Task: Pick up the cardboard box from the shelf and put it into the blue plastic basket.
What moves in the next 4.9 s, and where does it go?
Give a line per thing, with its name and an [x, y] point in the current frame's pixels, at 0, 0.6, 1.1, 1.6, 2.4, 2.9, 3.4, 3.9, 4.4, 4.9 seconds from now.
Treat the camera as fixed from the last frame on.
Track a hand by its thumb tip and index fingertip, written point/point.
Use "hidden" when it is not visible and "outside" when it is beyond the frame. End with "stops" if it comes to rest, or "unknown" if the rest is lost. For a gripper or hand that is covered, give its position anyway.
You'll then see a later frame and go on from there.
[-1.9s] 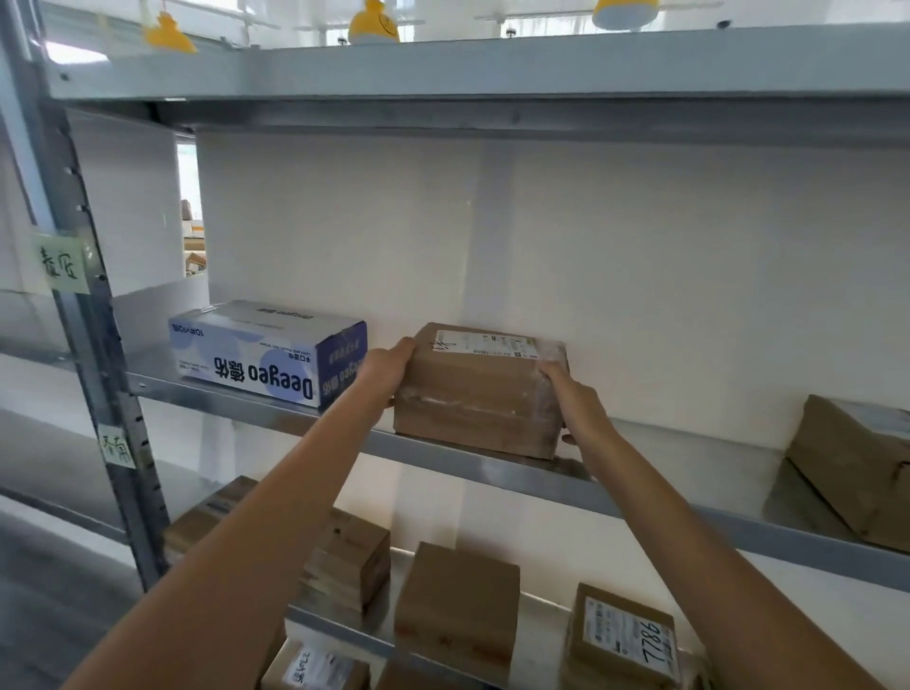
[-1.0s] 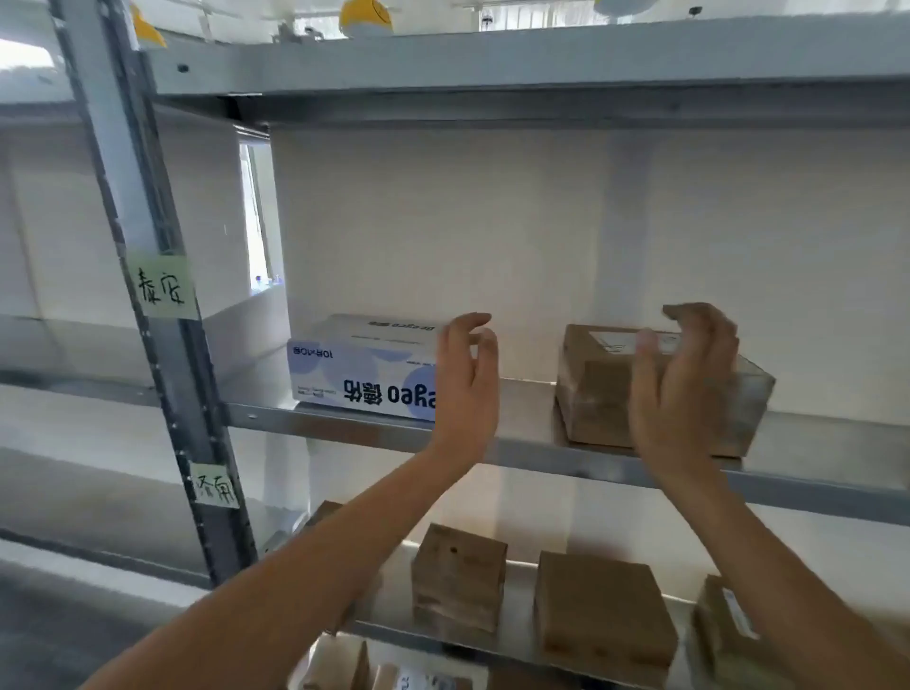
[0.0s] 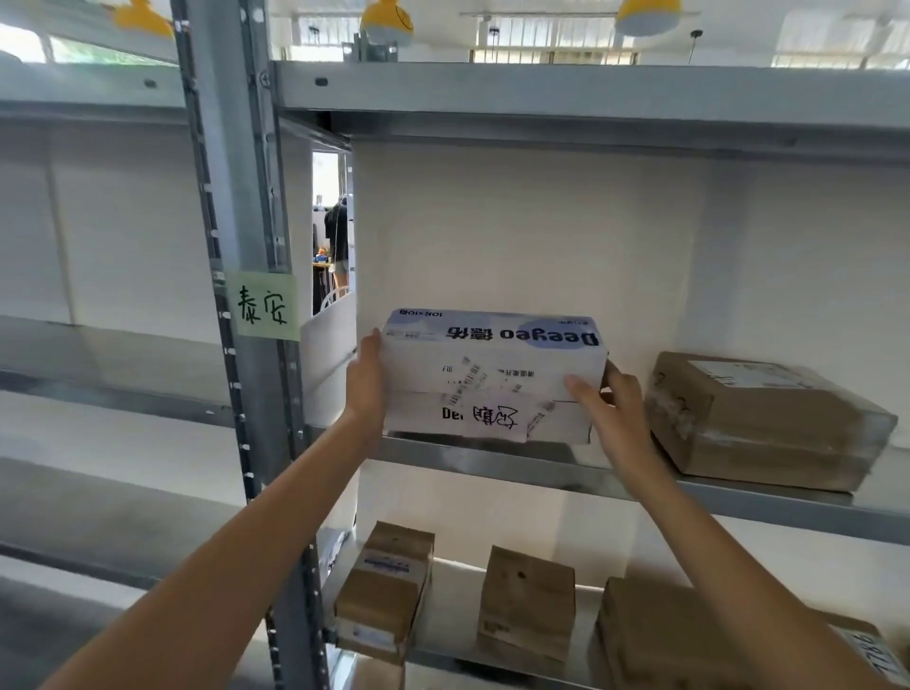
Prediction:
white and blue Deeyeo box: [492, 377] [494, 390] [510, 335] [541, 402] [515, 356] [583, 340] outside outside hidden hidden
left hand: [373, 336]/[401, 340] [401, 350]/[402, 359] [414, 384]/[427, 390] [489, 308]/[470, 237] [403, 319]/[423, 322] [455, 298]/[474, 293] [737, 336]/[737, 326] outside unknown
right hand: [565, 370]/[572, 359] [579, 388]/[587, 378] [606, 289]/[623, 281] [525, 337]/[524, 261] [627, 334]/[614, 329] [711, 320]/[684, 319] outside unknown

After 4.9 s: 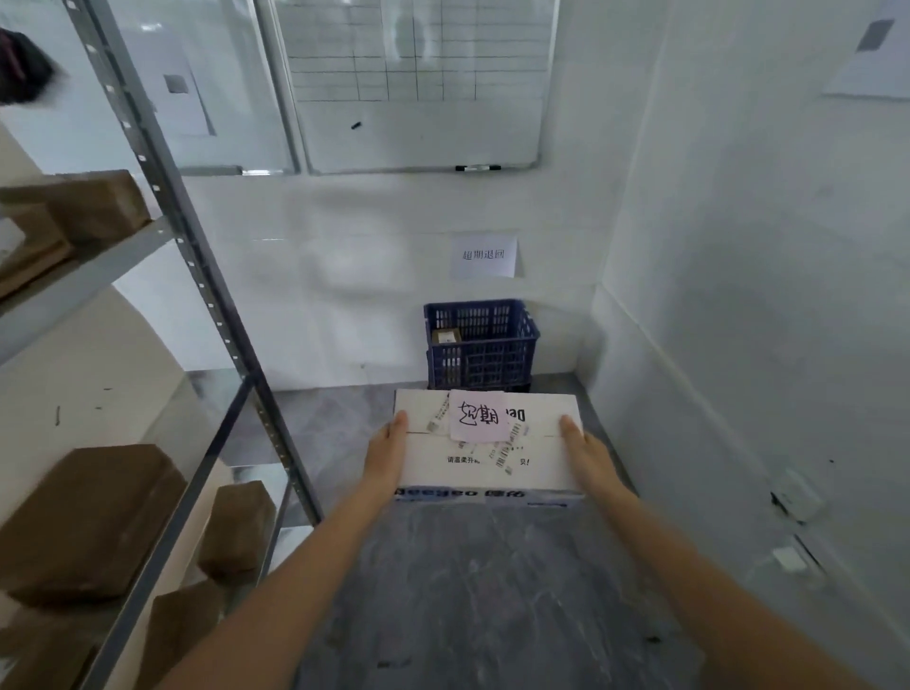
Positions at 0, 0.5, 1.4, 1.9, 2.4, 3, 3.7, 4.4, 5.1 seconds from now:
white and blue Deeyeo box: [486, 445] [508, 320] [489, 278] [496, 290] [492, 309] [491, 330] [488, 334] [480, 300] [480, 300]
left hand: [402, 412]/[417, 427] [449, 314]/[459, 332] [454, 279]/[452, 288] [468, 294]/[463, 300] [468, 306]/[466, 312] [471, 330]/[465, 333] [474, 337]/[459, 337] [466, 270]/[457, 267] [390, 189]/[371, 173]
right hand: [564, 420]/[554, 439] [555, 312]/[549, 326] [520, 278]/[526, 285] [519, 288]/[519, 290] [510, 311]/[513, 315] [507, 332]/[511, 337] [502, 334]/[509, 339] [476, 274]/[479, 273] [392, 171]/[379, 157]

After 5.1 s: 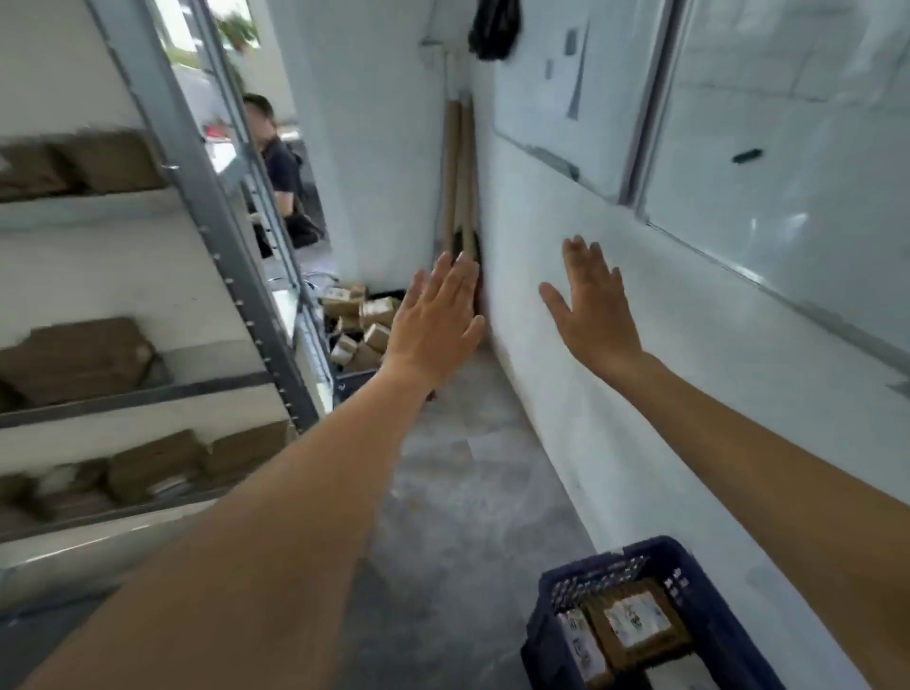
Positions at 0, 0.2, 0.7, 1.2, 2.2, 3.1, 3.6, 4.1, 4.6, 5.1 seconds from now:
left hand: [479, 315]/[468, 262] [287, 261]/[258, 198] outside outside outside outside outside outside outside outside
right hand: [546, 284]/[571, 240] [362, 225]/[382, 167] outside outside outside outside outside outside outside outside

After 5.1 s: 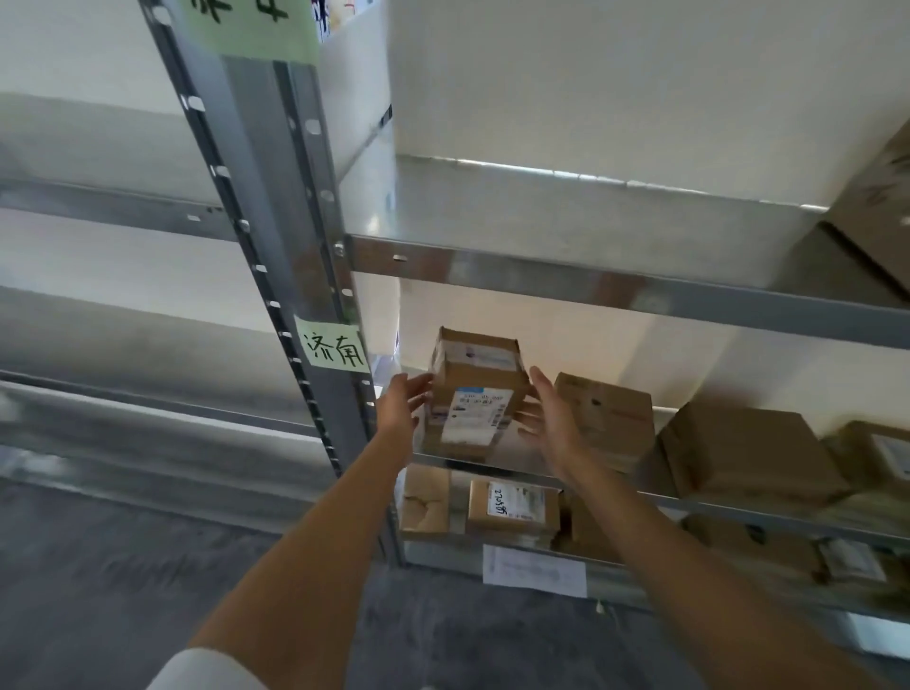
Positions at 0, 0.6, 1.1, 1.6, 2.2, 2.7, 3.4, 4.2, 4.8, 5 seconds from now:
narrow taped cardboard box with blue-marked label: [473, 394] [462, 415] [464, 404] [464, 404] [464, 404] [464, 404] [464, 404] hidden hidden hidden
small cardboard box with 超期 note: [607, 420] [607, 420] [607, 420] [598, 420] [603, 416] [592, 411] outside outside outside outside
left hand: [405, 382]/[433, 382] [435, 407]/[439, 393] [457, 401]/[455, 356] [559, 395]/[569, 414] [548, 390]/[561, 397] [559, 390]/[549, 391] outside outside outside outside
right hand: [530, 373]/[511, 388] [485, 417]/[480, 410] [491, 417]/[495, 383] [650, 418]/[637, 430] [657, 413]/[643, 413] [639, 403]/[633, 399] outside outside outside outside

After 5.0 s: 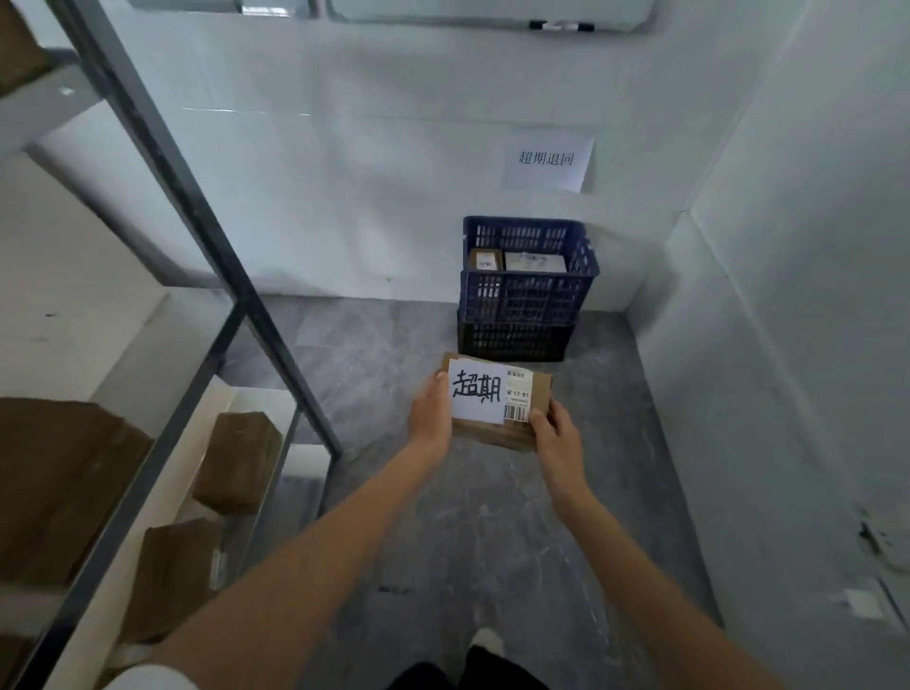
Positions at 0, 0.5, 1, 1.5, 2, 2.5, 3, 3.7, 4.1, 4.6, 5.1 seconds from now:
small cardboard box with 超期 note: [495, 400] [539, 268] [551, 214] [553, 218] [532, 264] [526, 277] [530, 234] hidden hidden hidden hidden
left hand: [444, 377]/[466, 384] [501, 257]/[516, 264] [526, 200]/[535, 217] [531, 210]/[538, 221] [513, 253]/[513, 272] [512, 279]/[504, 276] [513, 224]/[502, 223] [408, 103]/[380, 75] [346, 131]/[298, 114] [267, 364]/[146, 437] outside
right hand: [533, 409]/[538, 391] [564, 279]/[566, 274] [570, 227]/[572, 226] [570, 225]/[569, 226] [548, 262]/[541, 268] [537, 271]/[534, 287] [531, 218]/[531, 217] [412, 84]/[398, 61] [338, 119]/[303, 87] [239, 331]/[140, 309] outside

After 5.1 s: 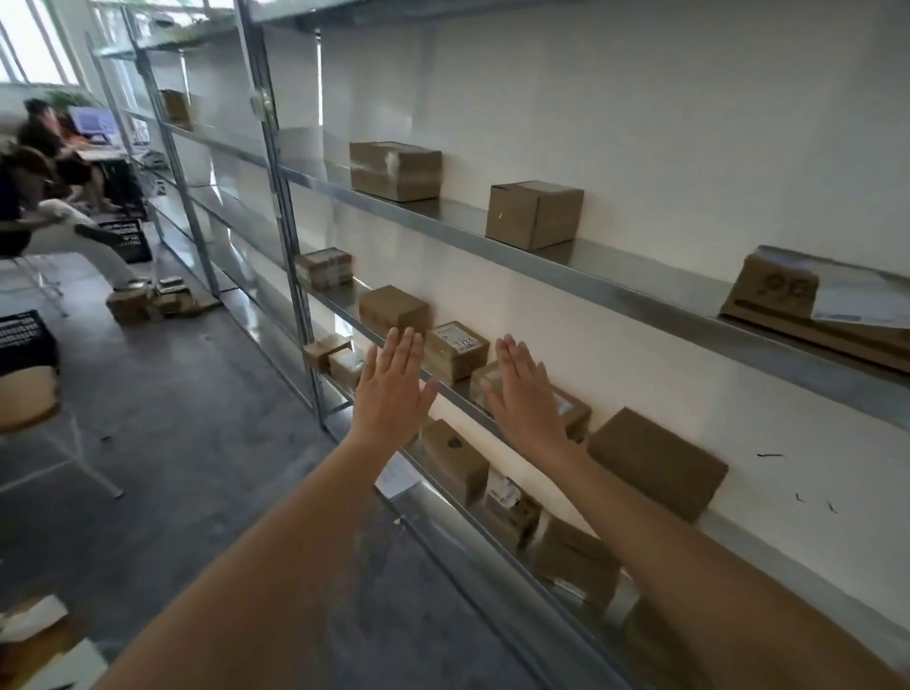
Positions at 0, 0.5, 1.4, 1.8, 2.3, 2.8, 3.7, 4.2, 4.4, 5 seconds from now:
left hand: [436, 375]/[416, 333] [368, 302]/[355, 278] [364, 272]/[363, 253] [364, 288]/[367, 293] [367, 272]/[374, 280] [368, 279]/[377, 284] [374, 281]/[377, 272] [436, 320]/[442, 335] [429, 328]/[436, 331] [419, 325]/[424, 336]
right hand: [485, 375]/[502, 337] [402, 321]/[416, 296] [385, 296]/[411, 284] [381, 310]/[417, 304] [407, 292]/[410, 298] [399, 302]/[403, 299] [415, 303]/[427, 307] [467, 355]/[464, 362] [461, 353]/[464, 355] [450, 325]/[452, 331]

